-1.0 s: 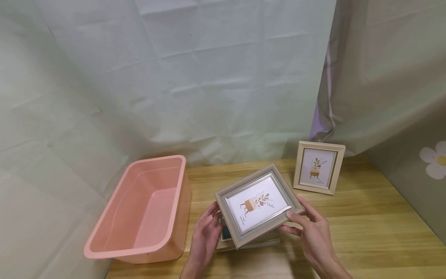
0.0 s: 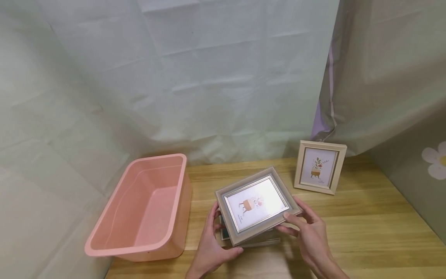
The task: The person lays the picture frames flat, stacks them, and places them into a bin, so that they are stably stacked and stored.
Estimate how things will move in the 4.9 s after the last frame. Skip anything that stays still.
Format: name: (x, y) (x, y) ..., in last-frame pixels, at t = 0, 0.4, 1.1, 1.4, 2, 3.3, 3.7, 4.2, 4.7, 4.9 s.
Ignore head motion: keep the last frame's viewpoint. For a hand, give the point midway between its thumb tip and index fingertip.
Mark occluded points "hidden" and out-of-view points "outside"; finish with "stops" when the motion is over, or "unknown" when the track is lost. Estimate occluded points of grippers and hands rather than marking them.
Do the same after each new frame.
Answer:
gray picture frame: (258, 205) (254, 207) (251, 209) (251, 209) (248, 210) (245, 214) stops
right hand: (281, 205) (277, 208) (271, 218) (271, 220) (266, 220) (262, 223) (262, 222) (283, 206) (318, 181) (324, 175)

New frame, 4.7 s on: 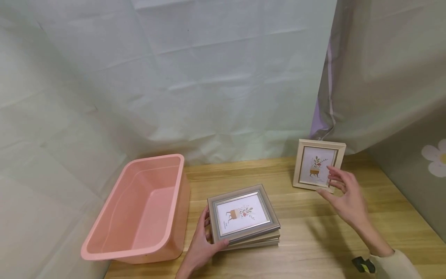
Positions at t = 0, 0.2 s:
right hand: (316, 179) (323, 173)

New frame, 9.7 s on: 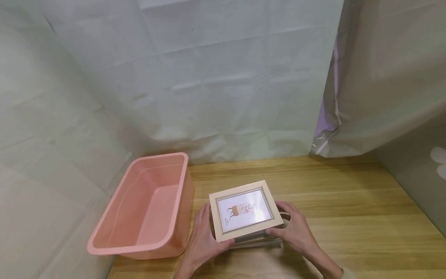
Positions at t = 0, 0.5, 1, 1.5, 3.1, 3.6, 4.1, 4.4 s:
pink plastic bin: (145, 205) (145, 205) (145, 205) (145, 205) hidden (152, 189) (185, 170) hidden
left hand: (214, 221) (215, 222) (213, 225) (158, 243) unknown
right hand: (262, 217) (262, 217) (266, 214) (271, 216) stops

